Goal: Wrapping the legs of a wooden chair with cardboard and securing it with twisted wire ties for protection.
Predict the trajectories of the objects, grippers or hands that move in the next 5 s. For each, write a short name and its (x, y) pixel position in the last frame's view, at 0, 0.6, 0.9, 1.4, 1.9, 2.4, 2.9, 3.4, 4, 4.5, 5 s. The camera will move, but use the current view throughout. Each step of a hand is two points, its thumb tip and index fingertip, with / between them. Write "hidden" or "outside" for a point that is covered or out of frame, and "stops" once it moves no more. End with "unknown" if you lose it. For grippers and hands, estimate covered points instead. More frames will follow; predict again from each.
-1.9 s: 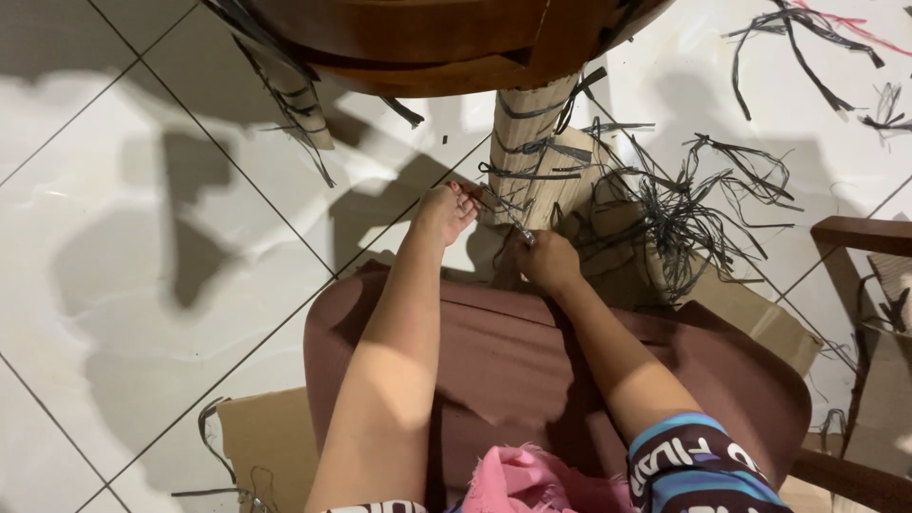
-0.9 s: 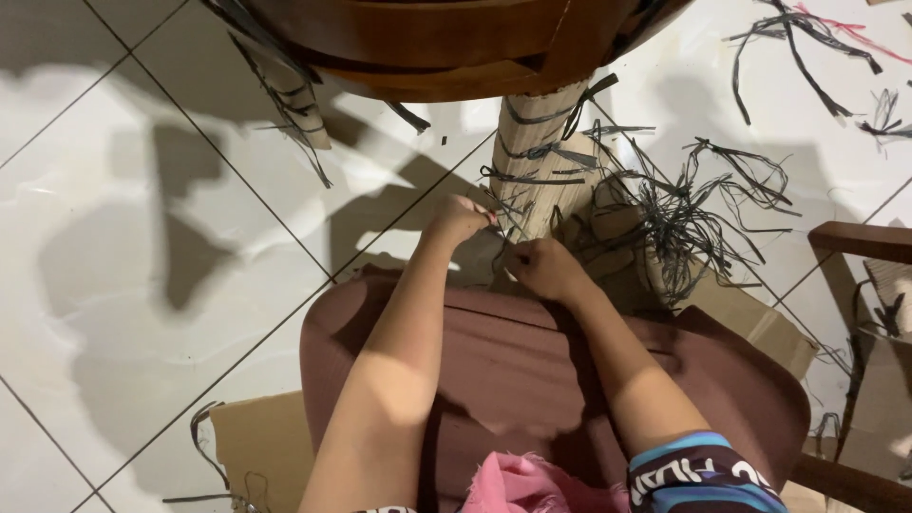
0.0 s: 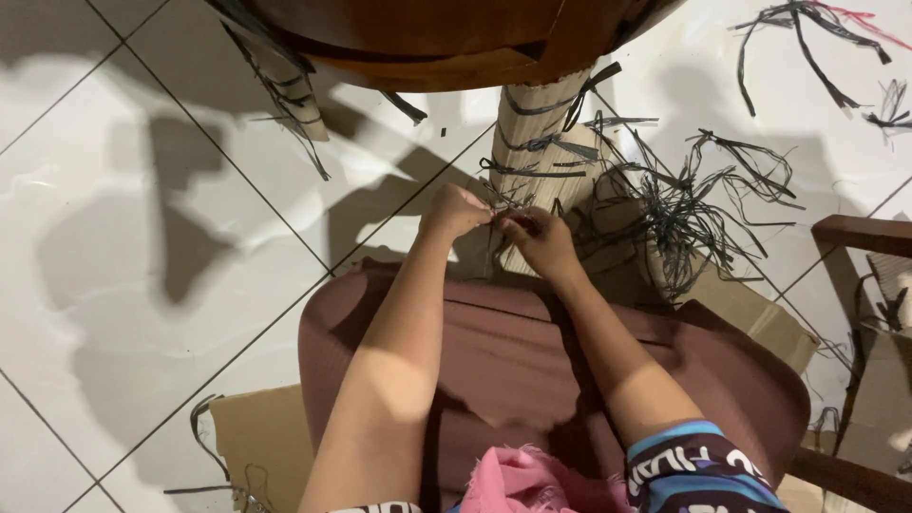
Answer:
left hand: (492, 217)/(488, 212) (487, 215)/(482, 210) (485, 215)/(483, 210) (488, 219)/(481, 212) (485, 220)/(481, 225) (487, 221)/(484, 224) (483, 220)/(480, 218) (492, 222)/(489, 218) (485, 218)/(479, 216) (471, 211)/(467, 201) (478, 199)/(480, 196)
right hand: (501, 222)/(506, 219) (491, 220)/(495, 227) (505, 218)/(505, 222) (479, 227)/(486, 229) (479, 228)/(495, 227) (491, 220)/(496, 216) (495, 223)/(499, 212) (494, 224)/(499, 211) (479, 225)/(485, 217) (517, 233)/(511, 239) (529, 210)/(533, 214)

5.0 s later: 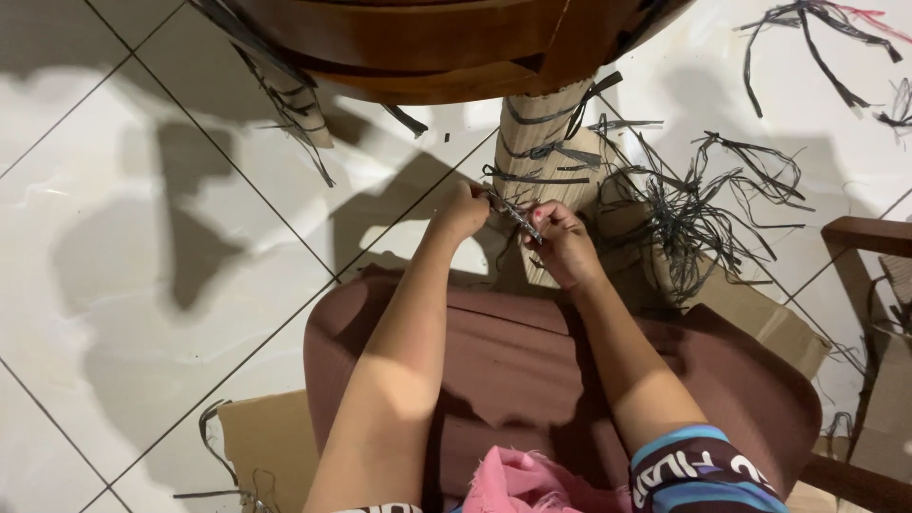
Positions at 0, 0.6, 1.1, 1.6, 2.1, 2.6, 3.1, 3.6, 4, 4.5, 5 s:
wooden chair: (456, 46) (456, 46) (454, 16) outside outside outside outside outside (342, 17) outside outside
left hand: (482, 204)/(484, 201) (478, 201)/(467, 187) (542, 187)/(509, 152) (501, 188)/(478, 166) (405, 195)/(376, 186) (408, 186)/(315, 195) (579, 207)/(444, 146) (463, 164)/(415, 119) (375, 243)/(381, 208) (337, 198)/(331, 153) (329, 129)/(347, 101)
right hand: (533, 215)/(537, 219) (525, 230)/(520, 225) (514, 225)/(512, 197) (481, 231)/(472, 202) (410, 238)/(405, 228) (421, 198)/(423, 189) (552, 33)/outside (553, 62)/(559, 51) (535, 143)/(555, 125) (510, 195)/(553, 163) (515, 182)/(558, 163)

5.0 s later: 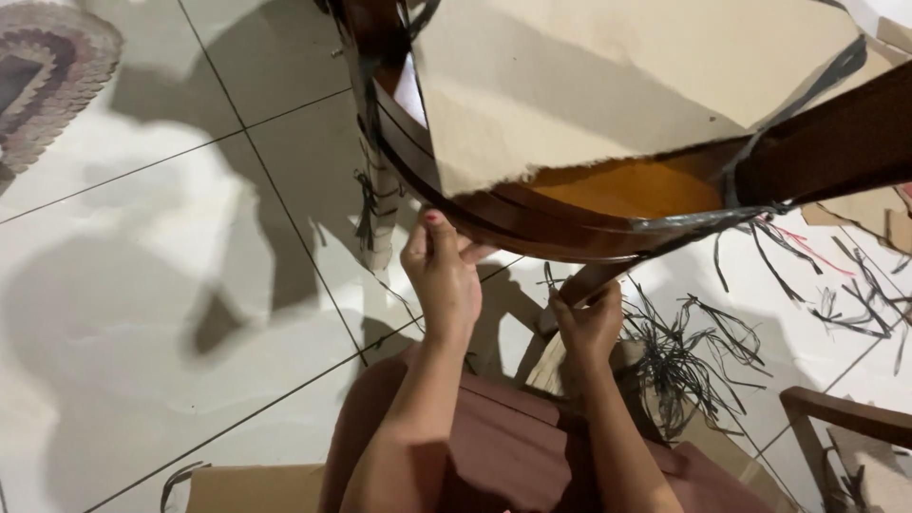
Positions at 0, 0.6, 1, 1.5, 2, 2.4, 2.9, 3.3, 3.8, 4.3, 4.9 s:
wooden chair: (584, 128) (587, 122) (555, 111) (562, 118) (596, 139) (579, 159) (539, 147) (564, 173) stops
long creased cardboard piece: (544, 363) (544, 363) (544, 363) (544, 363) (544, 363) (544, 363) (544, 363) (573, 336) (559, 343) (648, 301) (684, 289)
left hand: (433, 226)/(447, 209) (528, 240)/(443, 209) (503, 203)/(408, 154) (476, 207)/(394, 146) (517, 216)/(461, 162) (551, 371)/(531, 330) (565, 324)/(545, 332) (581, 388)/(558, 356) (553, 397)/(537, 358) (601, 352)/(572, 339) (596, 333)/(578, 338)
right hand: (552, 297)/(589, 290) (549, 309)/(568, 297) (518, 302)/(547, 288) (507, 312)/(539, 308) (526, 317)/(555, 311) (568, 403)/(577, 372) (554, 400)/(560, 393) (592, 369)/(590, 364) (572, 349)/(573, 350) (680, 321)/(685, 317) (708, 316)/(706, 322)

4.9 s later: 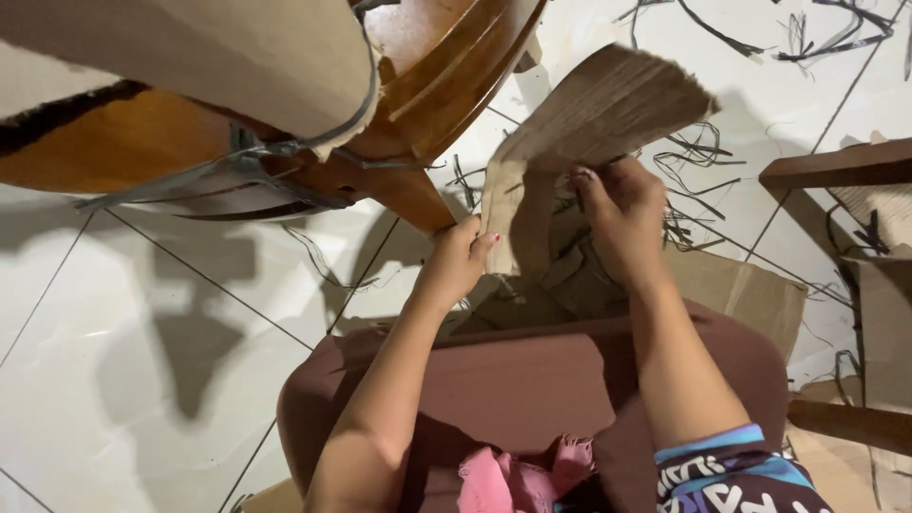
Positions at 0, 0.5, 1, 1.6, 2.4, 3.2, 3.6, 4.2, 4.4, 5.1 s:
long creased cardboard piece: (570, 135) (529, 199) (550, 222) (467, 221) (428, 228) (438, 228) stops
torn brown cardboard piece: hidden hidden hidden hidden hidden (545, 253) (553, 222) (577, 189) (576, 208) (587, 222)
left hand: (492, 236)/(479, 250) (507, 227)/(514, 214) (489, 262)/(461, 205) (419, 254)/(406, 254) (390, 254)/(382, 232) (517, 332)/(508, 304) (522, 326)/(510, 282) (538, 256)/(543, 229) (540, 268)/(543, 249) (535, 254)/(547, 255)
right hand: (574, 170)/(577, 178) (556, 192)/(586, 171) (572, 206)/(570, 194) (471, 249)/(475, 242) (457, 251)/(462, 209) (559, 220)/(554, 220) (565, 187)/(555, 175) (601, 168)/(592, 165) (611, 177)/(616, 171) (607, 244)/(577, 180)

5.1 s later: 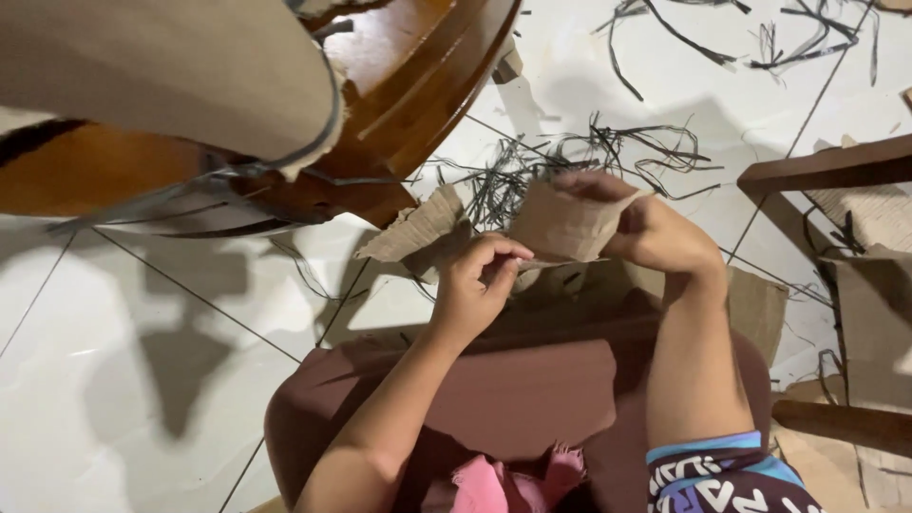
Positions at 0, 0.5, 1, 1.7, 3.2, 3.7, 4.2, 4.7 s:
long creased cardboard piece: (420, 231) (420, 231) (314, 264) (327, 266) stops
torn brown cardboard piece: (567, 224) (527, 244) (445, 246) (421, 231) (431, 235) (435, 241) (411, 247) (415, 242)
left hand: (518, 257)/(529, 257) (406, 272)/(425, 286) (254, 260)/(228, 234) (405, 266)/(368, 258) (547, 320)/(553, 338) (544, 310)/(551, 323) stops
right hand: (588, 245)/(556, 184) (563, 240)/(565, 252) (474, 226)/(468, 233) (450, 215)/(450, 186) (437, 239)/(462, 193) (431, 241)/(449, 205) (434, 233)/(450, 193) (443, 239)/(470, 176)

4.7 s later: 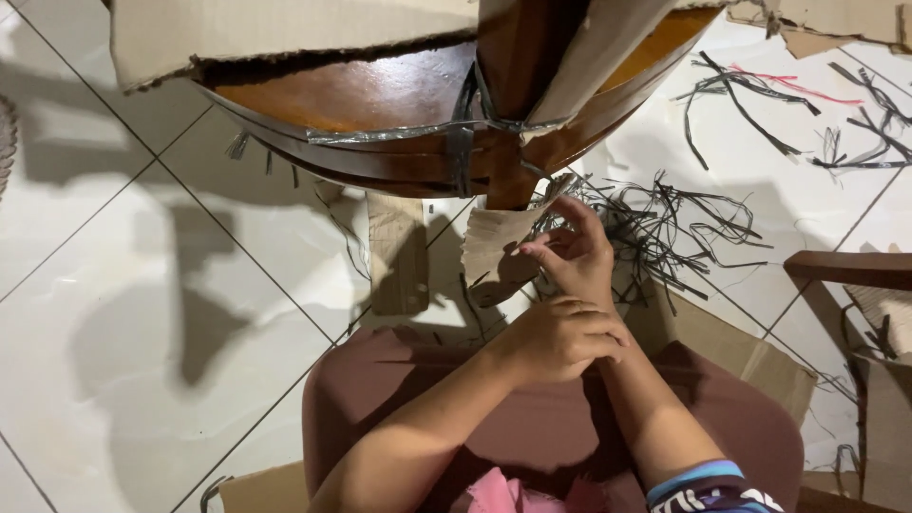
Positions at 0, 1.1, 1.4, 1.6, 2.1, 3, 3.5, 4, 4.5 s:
torn brown cardboard piece: (502, 242) (487, 238) (487, 238) (487, 238) (487, 238) (624, 234) (627, 256) (577, 282) (501, 239)
left hand: (608, 337)/(613, 354) (538, 396)/(539, 388) (526, 353)/(526, 342) (539, 354)/(537, 345) (570, 355)/(567, 336) (601, 323)/(594, 294) (579, 305)/(597, 299) (563, 274)/(566, 263) (491, 246)/(493, 233)
right hand: (524, 247)/(564, 195) (519, 346)/(529, 345) (528, 359)/(538, 364) (538, 358)/(542, 352) (627, 254)/(633, 236) (665, 247)/(666, 240) (634, 243)/(632, 246) (569, 285)/(580, 290) (607, 221)/(594, 238)

